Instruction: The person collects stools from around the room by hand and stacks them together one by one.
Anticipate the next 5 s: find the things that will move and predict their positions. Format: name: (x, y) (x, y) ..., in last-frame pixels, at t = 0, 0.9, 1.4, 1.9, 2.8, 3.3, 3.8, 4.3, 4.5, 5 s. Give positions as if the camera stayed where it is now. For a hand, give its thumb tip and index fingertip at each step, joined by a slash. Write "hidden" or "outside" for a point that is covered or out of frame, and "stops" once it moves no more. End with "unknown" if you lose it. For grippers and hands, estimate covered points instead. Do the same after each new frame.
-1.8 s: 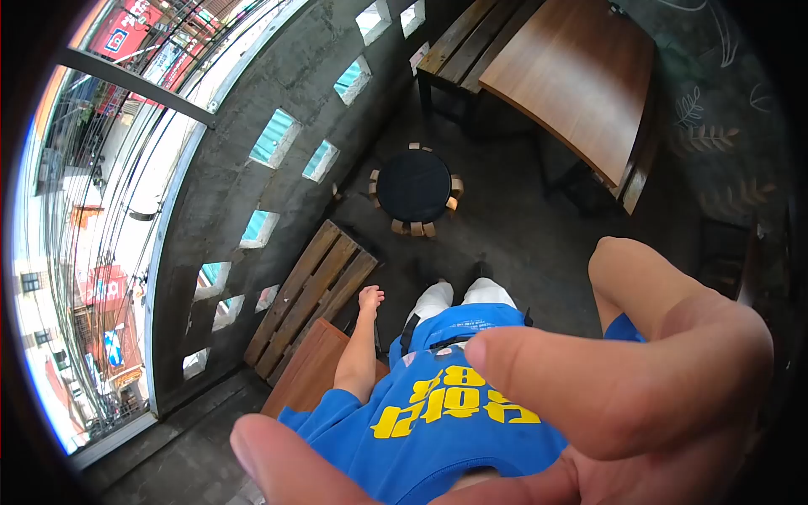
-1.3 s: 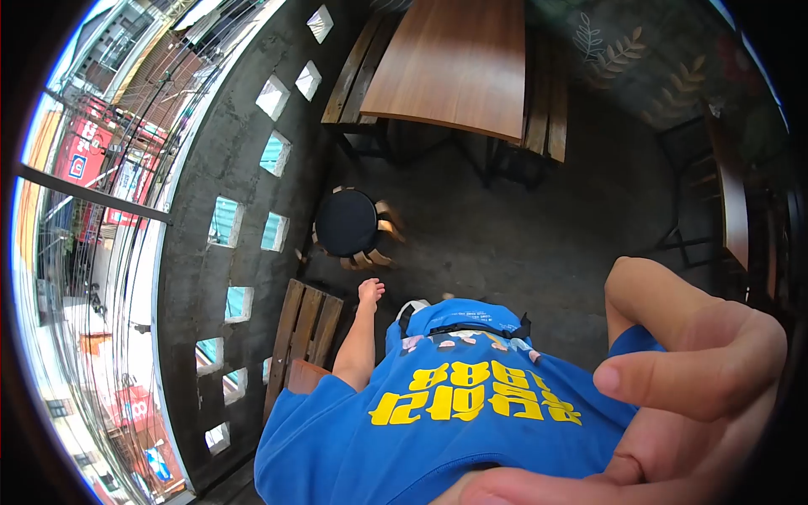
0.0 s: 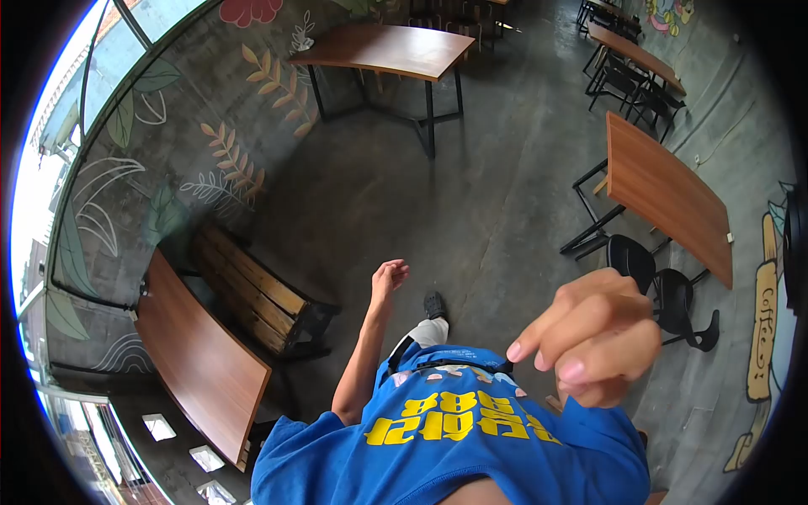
left hand: (392, 265)/(402, 261) (458, 101)/(469, 106) (510, 46)/(516, 50) (539, 45)/(542, 47) (520, 12)/(519, 10) (505, 5)/(504, 5) outside outside outside outside
right hand: (561, 378)/(562, 370) (496, 97)/(491, 99) (536, 55)/(530, 55) (563, 54)/(558, 54) (538, 13)/(536, 14) (520, 8)/(518, 9) outside outside outside outside

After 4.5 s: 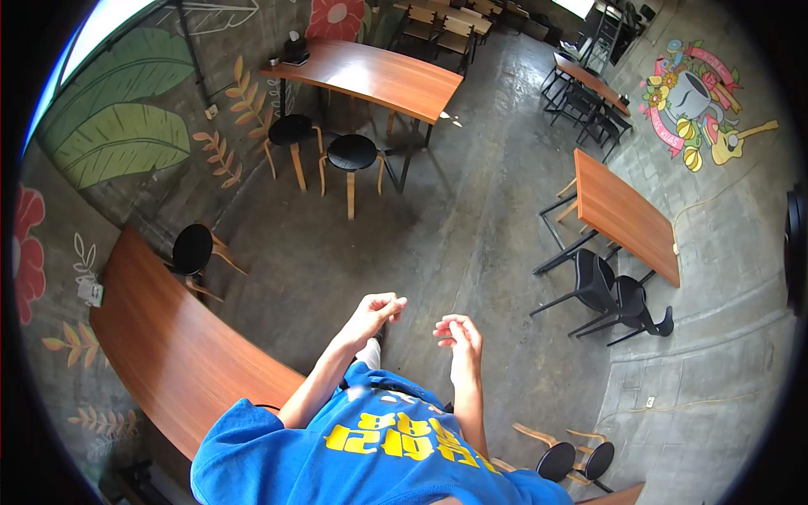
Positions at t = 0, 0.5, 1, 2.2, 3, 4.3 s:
left hand: (405, 299)/(394, 319) (445, 187)/(443, 211) (460, 153)/(467, 169) (333, 109)/(343, 113) (307, 86)/(315, 88) (381, 19)/(389, 22)
right hand: (454, 321)/(445, 319) (491, 215)/(485, 213) (501, 190)/(495, 190) (391, 122)/(387, 124) (361, 78)/(358, 80) (411, 21)/(411, 22)

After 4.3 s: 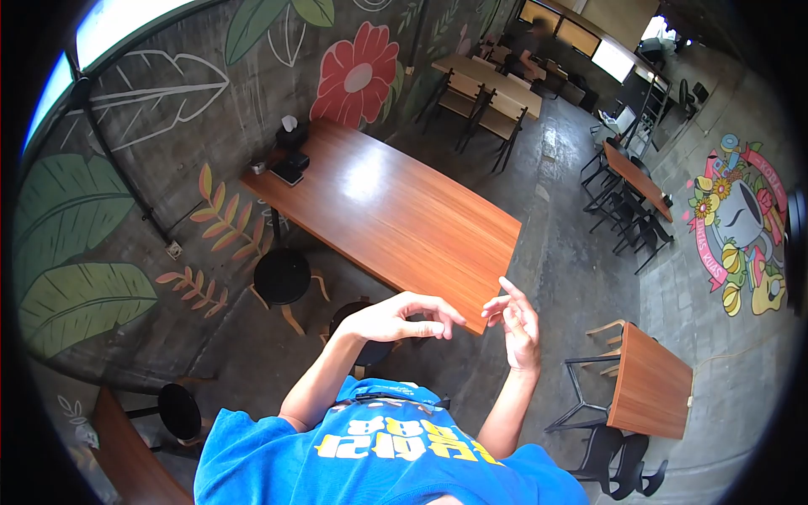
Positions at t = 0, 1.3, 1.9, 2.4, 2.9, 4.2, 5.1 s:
round black stool with wooden legs: (366, 343) (366, 343) (366, 343) (360, 332) (358, 343) (380, 416) outside
left hand: (443, 331)/(462, 325) (313, 335)/(324, 335) (314, 365)/(316, 364) (332, 348)/(325, 348) (324, 349)/(328, 354) (329, 381)/(336, 391) outside
right hand: (509, 307)/(503, 279) (396, 338)/(396, 330) (397, 360)/(397, 350) (388, 324)/(395, 316) (385, 322)/(390, 328) (437, 420)/(434, 435) outside

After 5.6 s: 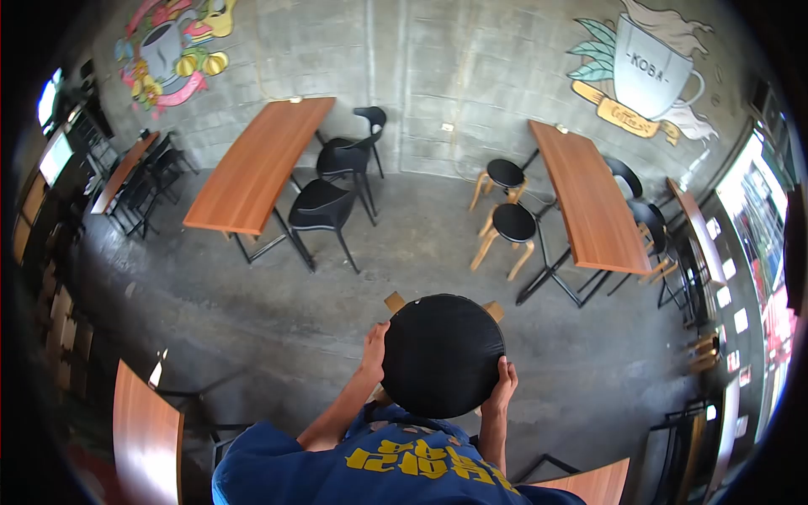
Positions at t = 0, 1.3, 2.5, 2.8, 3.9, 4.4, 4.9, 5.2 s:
round black stool with wooden legs: (442, 355) (645, 309) (713, 308) (715, 299) (739, 296) (742, 295) (739, 295) (730, 303)
left hand: (385, 322)/(391, 330) (621, 275)/(616, 285) (703, 291)/(701, 297) (699, 282)/(698, 288) (728, 281)/(727, 285) (734, 283)/(734, 286) (731, 282)/(730, 285) (723, 291)/(722, 294)
right hand: (505, 355)/(500, 373) (653, 349)/(645, 357) (716, 339)/(711, 340) (721, 326)/(716, 328) (740, 318)/(737, 319) (743, 317)/(741, 316) (740, 314)/(739, 314) (732, 318)/(731, 319)

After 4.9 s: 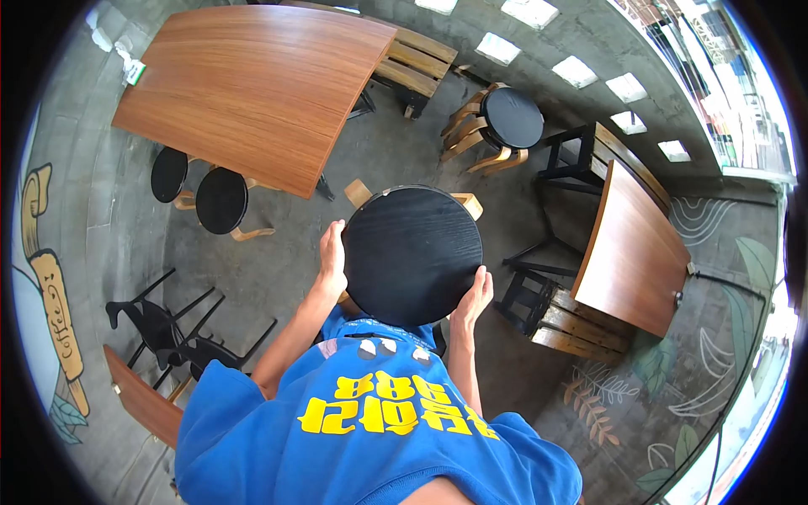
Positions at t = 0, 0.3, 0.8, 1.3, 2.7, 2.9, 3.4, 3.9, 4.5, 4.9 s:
round black stool with wooden legs: (412, 255) (421, 205) (418, 162) (410, 151) hidden hidden hidden hidden hidden hidden
left hand: (337, 220)/(347, 229) (359, 195)/(365, 203) (377, 161)/(379, 167) (376, 155)/(371, 158) outside outside outside outside outside outside
right hand: (485, 266)/(475, 279) (473, 206)/(470, 212) (450, 155)/(455, 160) (440, 154)/(446, 152) (410, 494)/(409, 491) outside outside outside outside outside

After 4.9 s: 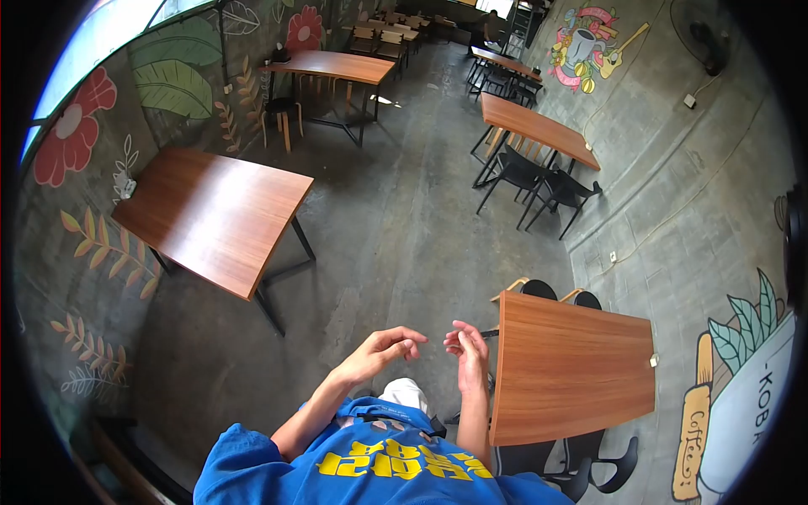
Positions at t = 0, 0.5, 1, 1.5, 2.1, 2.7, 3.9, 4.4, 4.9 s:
left hand: (412, 343)/(427, 342) (443, 242)/(453, 244) (476, 180)/(482, 183) (437, 155)/(445, 156) (403, 87)/(409, 89) (393, 70)/(398, 73) (393, 22)/(397, 27) (384, 22)/(392, 27) (409, 28)/(413, 33)
right hand: (462, 331)/(455, 324) (474, 250)/(466, 244) (511, 195)/(503, 192) (472, 155)/(466, 154) (435, 96)/(433, 95) (414, 76)/(411, 76) (400, 33)/(395, 34) (404, 24)/(405, 25) (431, 21)/(429, 22)

